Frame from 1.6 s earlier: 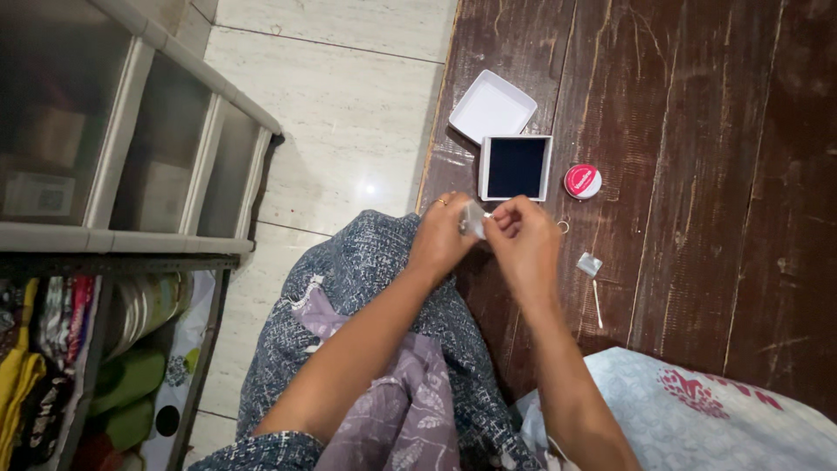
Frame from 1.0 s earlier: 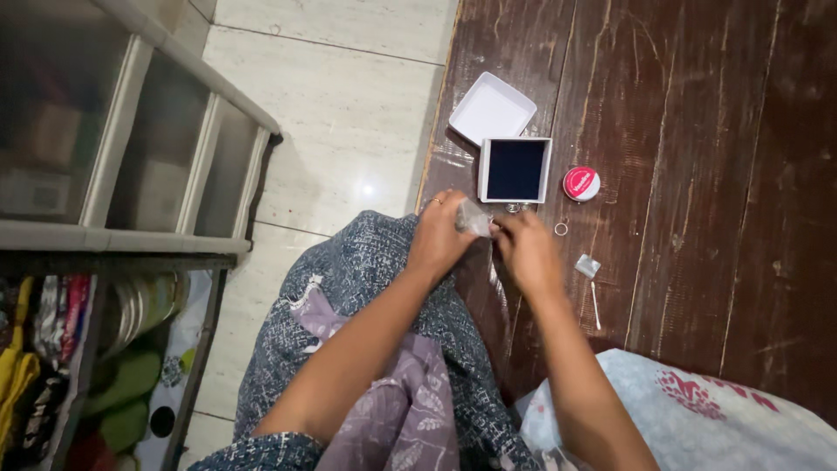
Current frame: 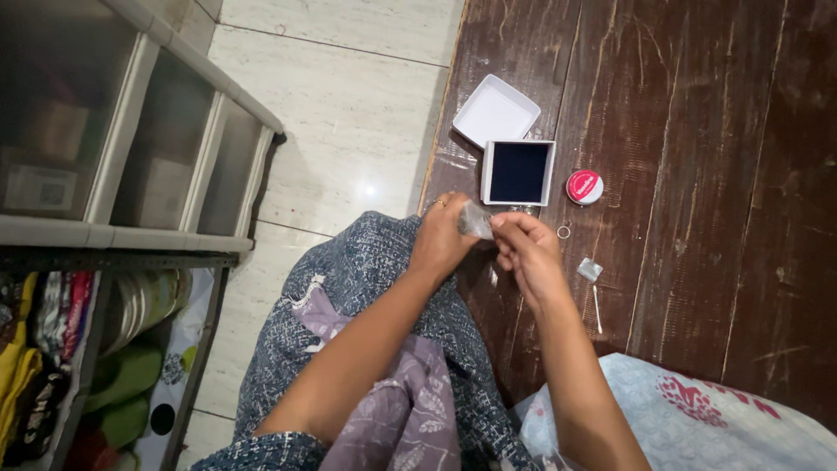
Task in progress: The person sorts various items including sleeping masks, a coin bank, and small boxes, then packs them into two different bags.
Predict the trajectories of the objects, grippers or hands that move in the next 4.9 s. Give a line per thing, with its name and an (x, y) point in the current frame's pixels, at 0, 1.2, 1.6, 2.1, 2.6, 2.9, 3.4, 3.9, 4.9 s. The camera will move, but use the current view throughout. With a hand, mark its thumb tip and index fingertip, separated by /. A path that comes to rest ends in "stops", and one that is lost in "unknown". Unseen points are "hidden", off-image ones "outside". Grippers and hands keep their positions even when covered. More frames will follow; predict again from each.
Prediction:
chunky silver ring: (531, 206) (531, 206) (531, 206) (531, 206) (531, 206) (531, 206) (531, 206) (531, 206) (513, 216)
silver ring: (512, 211) (512, 211) (507, 213) (502, 216) (512, 219) (488, 220) (479, 228) hidden hidden
silver ring: hidden (503, 229) (485, 224) hidden hidden hidden hidden hidden hidden
right hand: (500, 221)/(494, 223) (524, 226)/(517, 223) (493, 224)/(492, 224) (501, 232)/(509, 206) (523, 223)/(514, 219) (498, 224)/(488, 218) (487, 232)/(482, 215) (481, 226)/(482, 211) (513, 221)/(518, 208)

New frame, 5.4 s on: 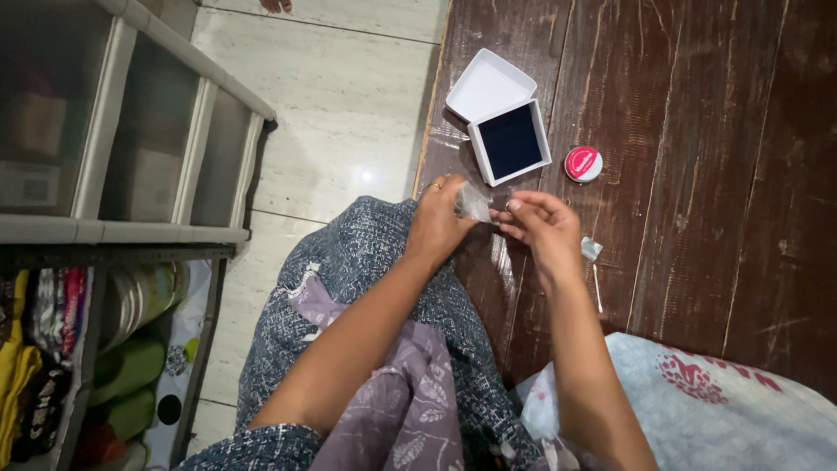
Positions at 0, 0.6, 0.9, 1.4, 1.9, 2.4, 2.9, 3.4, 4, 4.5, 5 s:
small clear zip pouch: (472, 204) (473, 206) (470, 205) (473, 208) (473, 201) (480, 212) (496, 226) (495, 221) (496, 142) (484, 123) (597, 147)
silver ring: (562, 212) (562, 212) (544, 214) (518, 217) hidden hidden hidden hidden hidden hidden hidden
left hand: (478, 215)/(465, 182) (478, 217)/(469, 188) (476, 216)/(463, 182) (493, 218)/(467, 195) (475, 216)/(470, 187) (493, 234)/(477, 197) (493, 220)/(491, 215) (491, 211)/(492, 205) (486, 123)/(488, 123) (466, 96)/(482, 97) (515, 131)/(478, 113)
right hand: (518, 206)/(515, 199) (478, 203)/(485, 193) (524, 194)/(526, 192) (527, 216)/(534, 213) (476, 216)/(485, 192) (498, 214)/(497, 208) (510, 224)/(507, 223) (500, 216)/(501, 217) (514, 124)/(512, 128) (512, 106)/(511, 109) (611, 135)/(611, 125)

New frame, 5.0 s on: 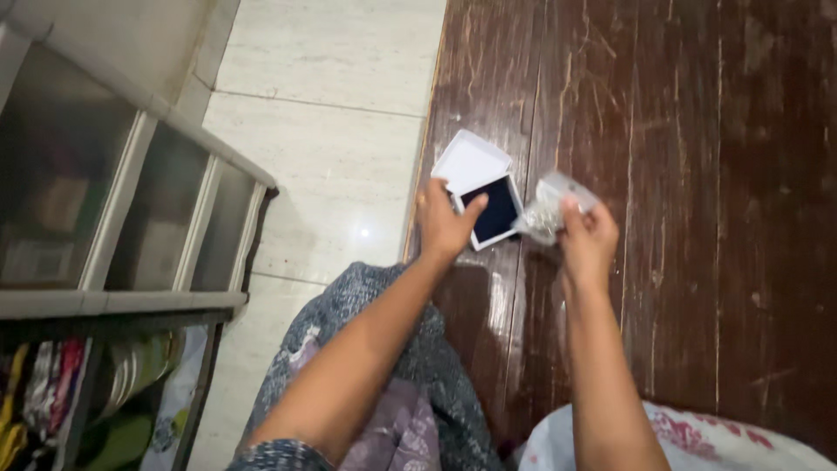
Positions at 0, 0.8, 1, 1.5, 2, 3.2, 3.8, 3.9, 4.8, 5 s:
small clear zip pouch: (551, 209) (494, 251) (493, 247) (485, 244) (485, 244) hidden hidden hidden hidden hidden
white jewelry box base with dark lining: (490, 212) (495, 264) (498, 256) (495, 254) (486, 249) (497, 246) (410, 249) (431, 277) outside outside
white box lid with orange logo: (471, 162) (471, 162) (471, 162) (465, 156) (523, 226) (451, 206) (325, 265) (371, 337) hidden hidden
left hand: (484, 195)/(453, 180) (463, 261)/(476, 221) (464, 264)/(478, 224) (489, 286)/(473, 228) (488, 289)/(461, 214) (509, 272)/(453, 200) (347, 178)/(375, 178) (386, 185)/(409, 199) outside outside
right hand: (565, 201)/(565, 192) (504, 260)/(513, 236) (469, 294)/(493, 241) (472, 197)/(475, 171) (566, 230)/(547, 221) (493, 201)/(490, 229) (419, 192)/(438, 184) (458, 212)/(473, 207) outside outside

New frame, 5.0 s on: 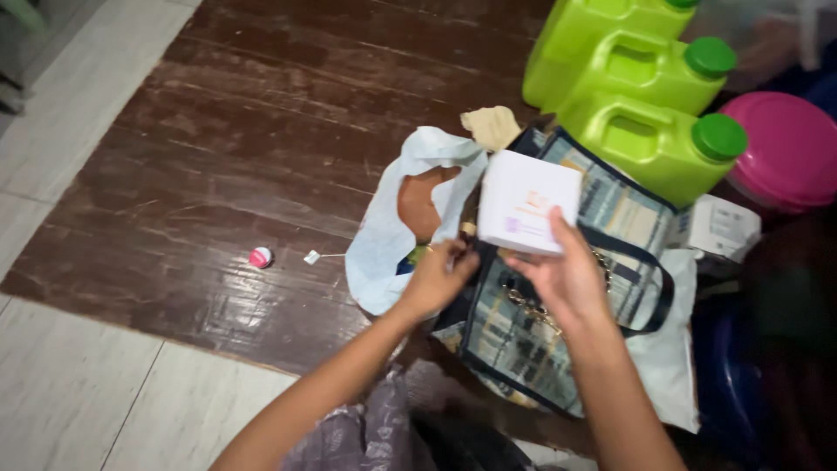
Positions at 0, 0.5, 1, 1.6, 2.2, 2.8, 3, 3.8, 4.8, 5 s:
white jewelry box base with dark lining: (527, 208) (619, 220) (675, 239) (682, 288) hidden hidden hidden hidden hidden hidden
white box lid with orange logo: (531, 201) (626, 211) (677, 231) (685, 278) hidden hidden hidden hidden hidden hidden
plaid tote bag with navy trim: (569, 275) (547, 265) (638, 265) (687, 270) (704, 265) (769, 255) (780, 249) (744, 258) (606, 275) (606, 275)
left hand: (470, 249)/(471, 246) (566, 336)/(554, 307) (579, 305)/(589, 276) (656, 294)/(687, 231) (689, 299)/(721, 232) (710, 262)/(746, 194) (820, 276)/outside (682, 330)/(709, 288) (415, 258)/(401, 223) (274, 253)/(260, 218)
right hand: (556, 214)/(528, 207) (648, 227)/(613, 216) (701, 238)/(679, 232) (680, 273)/(680, 291) (702, 288)/(728, 293) (818, 296)/outside outside (741, 302)/(792, 255) (447, 300)/(423, 281) (367, 284)/(342, 271)

